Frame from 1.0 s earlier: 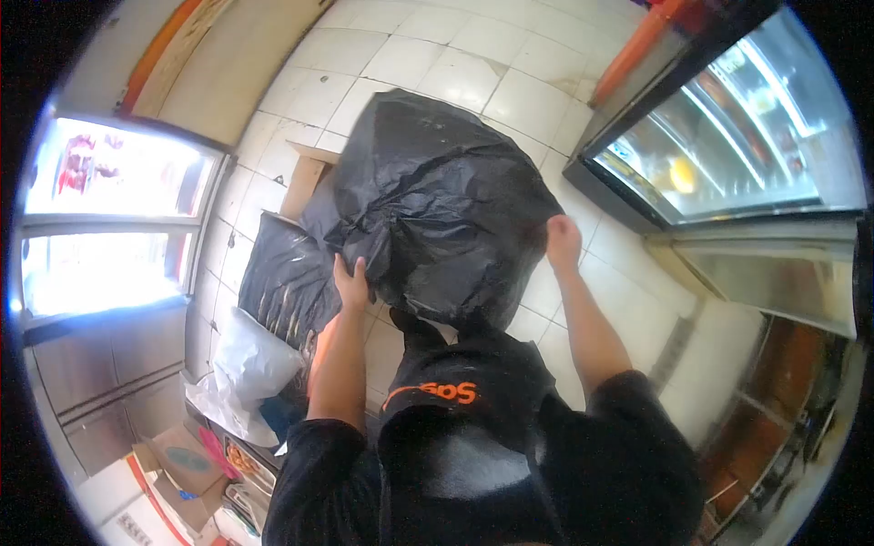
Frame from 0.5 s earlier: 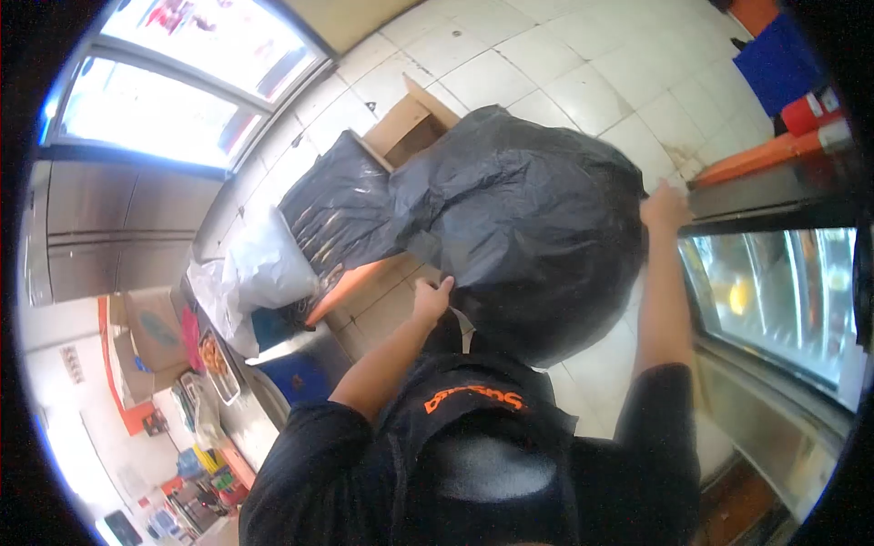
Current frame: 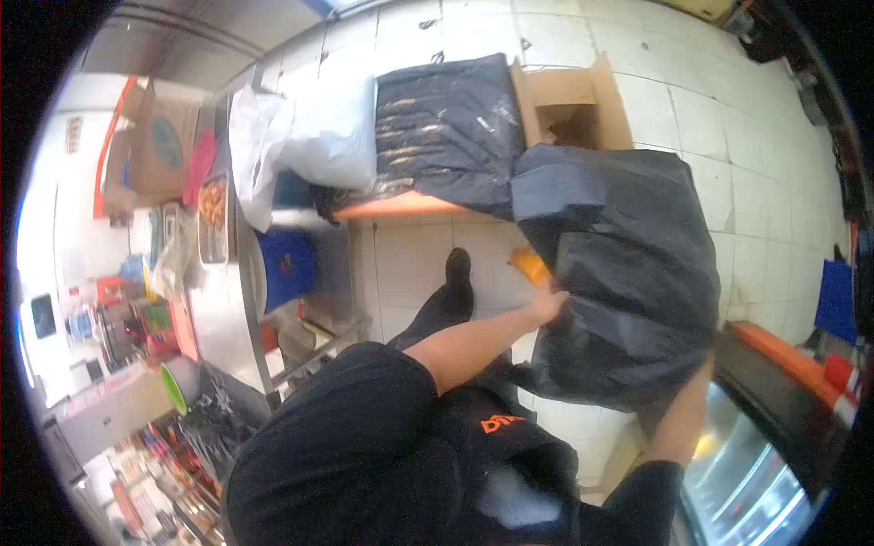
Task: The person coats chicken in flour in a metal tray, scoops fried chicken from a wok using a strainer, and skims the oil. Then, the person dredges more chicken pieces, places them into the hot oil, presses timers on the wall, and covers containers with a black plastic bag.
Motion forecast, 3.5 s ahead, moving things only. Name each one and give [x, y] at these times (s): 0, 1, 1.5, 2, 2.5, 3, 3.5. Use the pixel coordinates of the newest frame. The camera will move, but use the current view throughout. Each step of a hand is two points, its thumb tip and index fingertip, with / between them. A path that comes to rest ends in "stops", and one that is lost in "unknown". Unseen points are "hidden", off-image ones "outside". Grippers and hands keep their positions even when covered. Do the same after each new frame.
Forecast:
large black plastic bag: [617, 273] [589, 274] [451, 151] [419, 143] [430, 138] [423, 132] [413, 116]
left hand: [566, 293]/[547, 278] [524, 271]/[523, 260] [381, 161]/[379, 155] [368, 158]/[356, 157] [405, 193]/[389, 151] [398, 182]/[387, 165] [394, 190]/[385, 166]
right hand: [693, 312]/[680, 312] [666, 342]/[662, 341] [547, 175]/[557, 179] [536, 160]/[549, 157] [605, 448]/[621, 435] [507, 447]/[514, 443] [462, 164]/[475, 157]

